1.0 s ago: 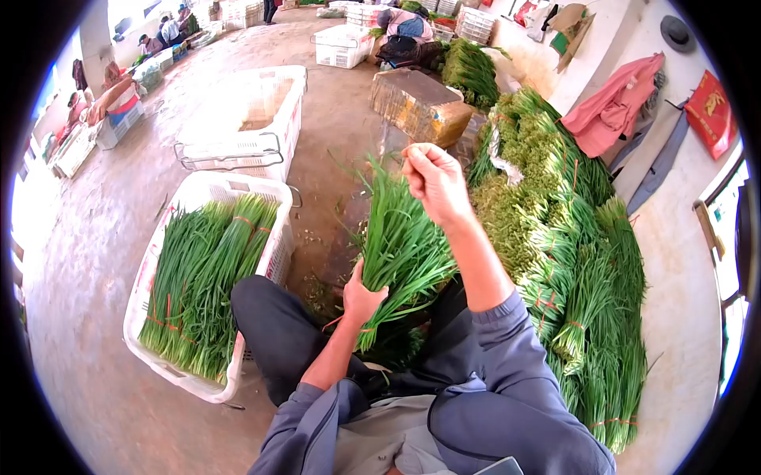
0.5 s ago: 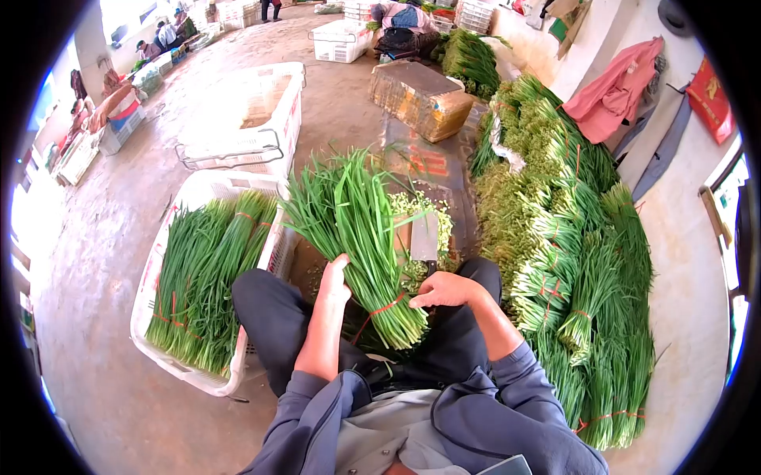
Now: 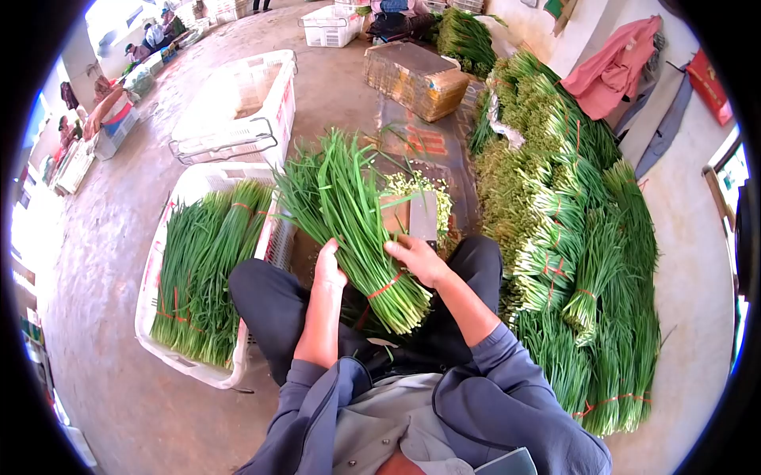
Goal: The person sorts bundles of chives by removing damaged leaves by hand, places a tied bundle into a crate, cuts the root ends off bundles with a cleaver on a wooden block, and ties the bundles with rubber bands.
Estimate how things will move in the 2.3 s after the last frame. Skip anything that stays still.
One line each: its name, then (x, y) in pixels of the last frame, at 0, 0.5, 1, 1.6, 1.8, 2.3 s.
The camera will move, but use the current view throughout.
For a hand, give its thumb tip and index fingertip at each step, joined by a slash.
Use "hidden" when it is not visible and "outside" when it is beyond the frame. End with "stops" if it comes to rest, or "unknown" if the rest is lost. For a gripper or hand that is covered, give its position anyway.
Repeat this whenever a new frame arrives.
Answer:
chive bundle tied with a red band: (357, 234) (344, 232) (338, 230) (340, 228) (331, 229) (319, 225)
left hand: (337, 235)/(350, 229) (328, 229)/(338, 222) (326, 231)/(336, 222) (324, 230)/(336, 222) (326, 229)/(334, 220) (316, 229)/(315, 217)
right hand: (384, 252)/(384, 242) (418, 228)/(415, 228) (390, 233)/(389, 234) (393, 229)/(394, 231) (382, 260)/(384, 257) (373, 317)/(370, 313)

